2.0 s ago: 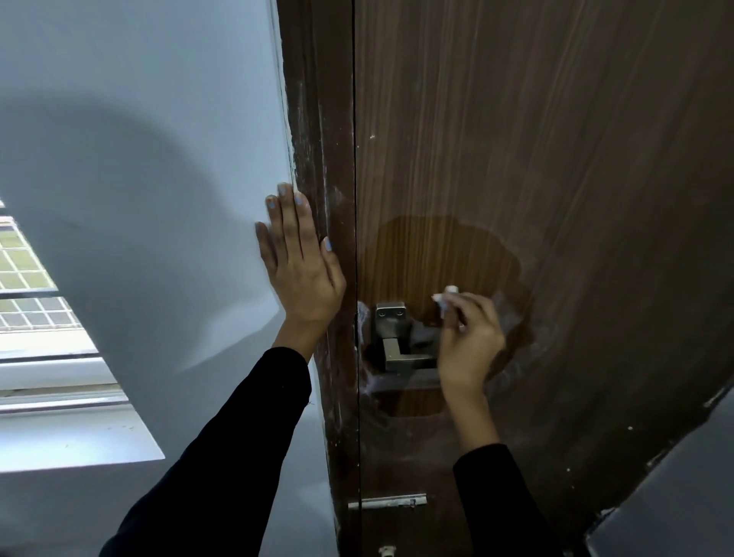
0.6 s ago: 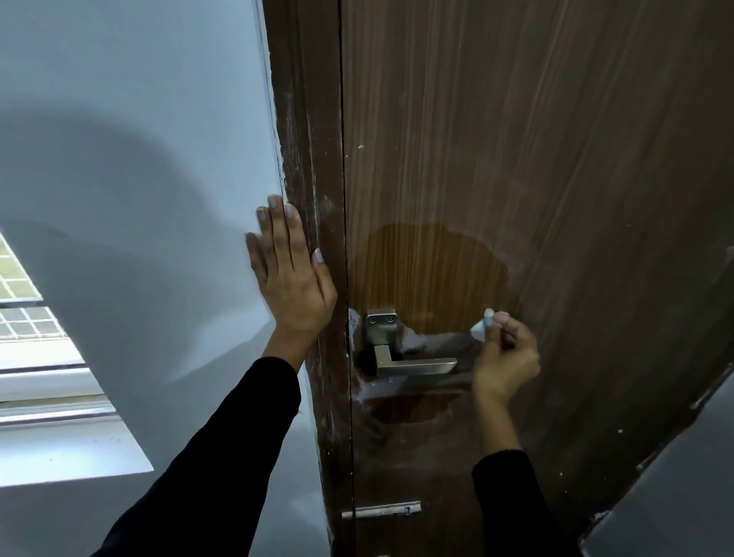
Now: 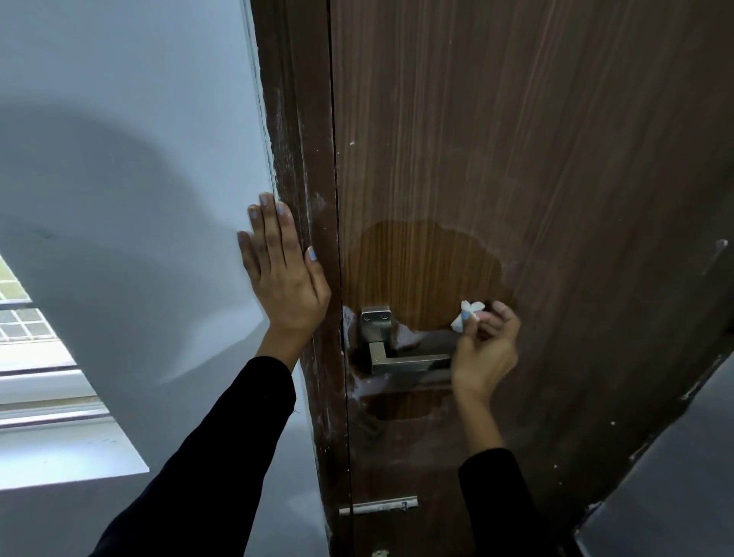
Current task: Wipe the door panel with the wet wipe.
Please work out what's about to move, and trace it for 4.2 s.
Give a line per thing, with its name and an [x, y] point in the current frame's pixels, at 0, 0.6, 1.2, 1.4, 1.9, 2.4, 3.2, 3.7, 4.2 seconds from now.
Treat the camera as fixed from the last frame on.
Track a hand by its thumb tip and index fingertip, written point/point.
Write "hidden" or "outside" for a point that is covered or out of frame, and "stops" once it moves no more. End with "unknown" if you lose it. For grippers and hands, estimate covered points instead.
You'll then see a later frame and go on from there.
crumpled white wet wipe: [467, 315] [471, 322] [506, 324] [481, 328] [498, 265] [404, 264] [342, 310] [347, 327] [365, 383]
right hand: [472, 315]/[496, 301] [465, 333]/[471, 323] [506, 323]/[518, 316] [482, 327]/[496, 318] [493, 275]/[503, 262] [412, 277]/[414, 259] [294, 339]/[319, 303] [325, 369]/[337, 335] [348, 448]/[353, 389]

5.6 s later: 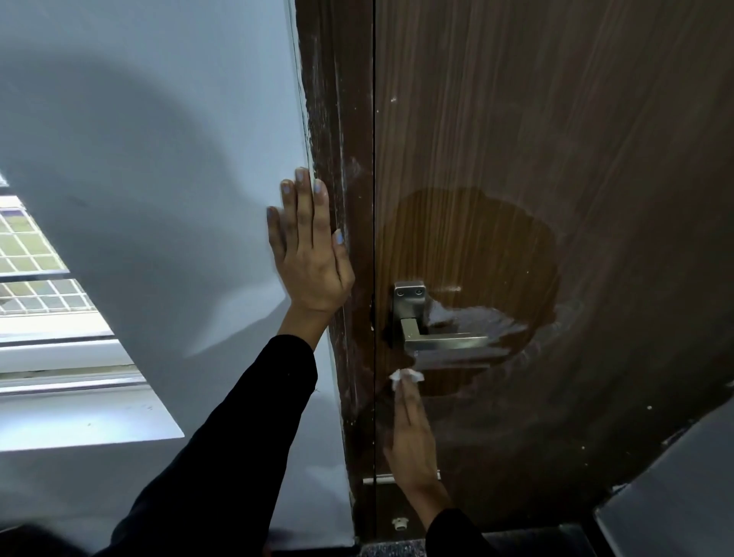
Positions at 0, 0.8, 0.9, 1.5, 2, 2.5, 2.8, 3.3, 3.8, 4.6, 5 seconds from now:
crumpled white wet wipe: [407, 376] [434, 351] [435, 328] [439, 318] [445, 296] [451, 319] [499, 308] [447, 308] [498, 293] [493, 307] [494, 301]
left hand: [334, 221]/[311, 175] [336, 222]/[312, 179] [336, 223]/[312, 180] [336, 223]/[312, 180] [334, 222]/[310, 179] [338, 222]/[313, 179] [335, 223]/[312, 180] [336, 224]/[312, 179] [336, 224]/[314, 178] [341, 201]/[313, 160] [338, 204]/[314, 162]
right hand: [392, 434]/[399, 378] [410, 392]/[424, 343] [409, 382]/[420, 337] [405, 405]/[421, 343] [413, 354]/[428, 296] [416, 403]/[433, 344] [485, 333]/[494, 308] [448, 311]/[446, 303] [507, 301]/[505, 285] [498, 305]/[497, 297] [497, 301]/[494, 295]

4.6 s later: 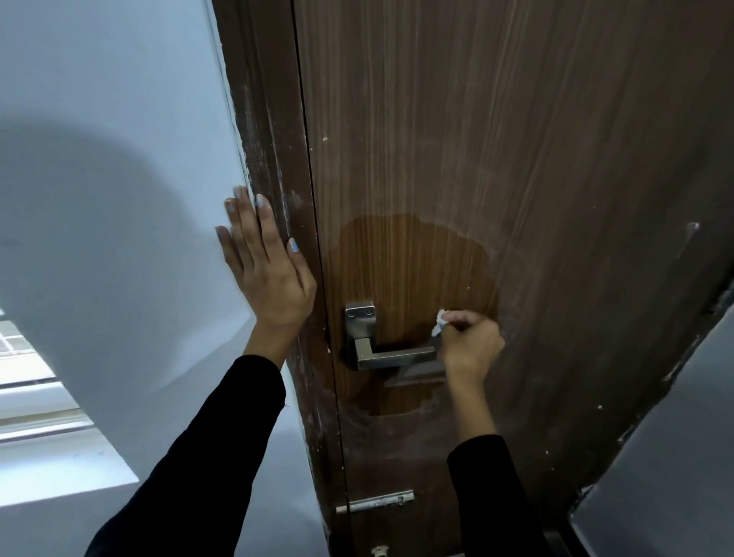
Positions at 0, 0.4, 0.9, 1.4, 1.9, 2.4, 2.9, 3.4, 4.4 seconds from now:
crumpled white wet wipe: [440, 322] [441, 316] [437, 302] [419, 340] [449, 342] [454, 335] [457, 352] [463, 367] [496, 352]
right hand: [445, 320]/[443, 312] [443, 316]/[441, 310] [441, 305]/[440, 297] [430, 361]/[421, 343] [455, 353]/[452, 338] [460, 344]/[456, 331] [463, 358]/[463, 346] [467, 372]/[469, 361] [491, 358]/[501, 348]

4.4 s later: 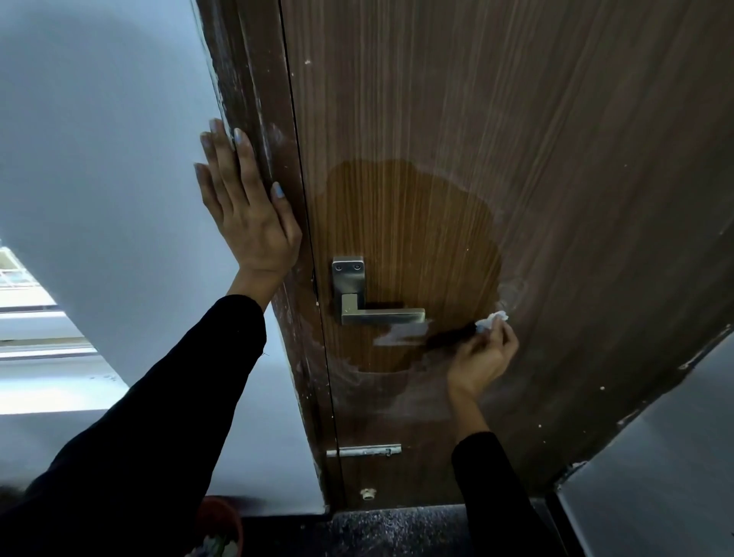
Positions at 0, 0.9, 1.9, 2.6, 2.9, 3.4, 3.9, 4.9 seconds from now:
crumpled white wet wipe: [493, 320] [494, 282] [415, 308] [404, 325] [414, 309] [394, 314] [395, 352] [406, 368]
right hand: [487, 326]/[500, 318] [476, 304]/[498, 277] [411, 328]/[413, 315] [390, 350]/[396, 325] [387, 349]/[404, 317] [362, 360]/[381, 326] [372, 395]/[392, 351] [355, 382]/[407, 361]

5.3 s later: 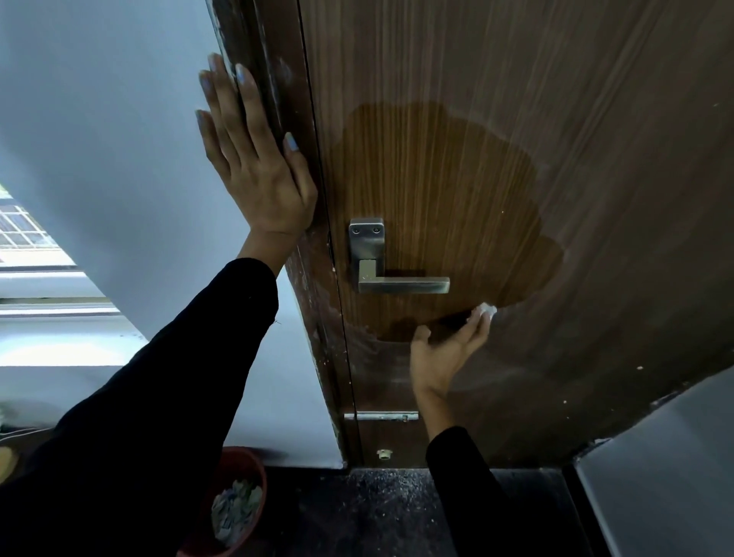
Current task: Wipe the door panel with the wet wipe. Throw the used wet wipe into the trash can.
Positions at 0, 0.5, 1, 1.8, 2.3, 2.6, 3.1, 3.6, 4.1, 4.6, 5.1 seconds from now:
crumpled white wet wipe: [484, 312] [488, 302] [535, 295] [409, 353] [368, 329] [321, 288] [324, 283] [359, 314] [372, 359] [283, 389] [205, 484]
left hand: [283, 127]/[238, 81] [278, 126]/[233, 75] [279, 127]/[234, 76] [294, 196]/[262, 153] [295, 213]/[265, 171] [285, 216]/[268, 171] [281, 184]/[254, 137] [289, 186]/[256, 141] [291, 187]/[257, 137] [212, 321]/[217, 300] [164, 541]/[178, 533]
right hand: [422, 331]/[480, 308] [433, 324]/[484, 298] [473, 303]/[533, 291] [369, 358]/[412, 342] [316, 343]/[371, 321] [286, 349]/[315, 287] [297, 342]/[311, 285] [326, 363]/[349, 314] [336, 363]/[359, 355] [279, 378]/[283, 371] [213, 487]/[204, 486]

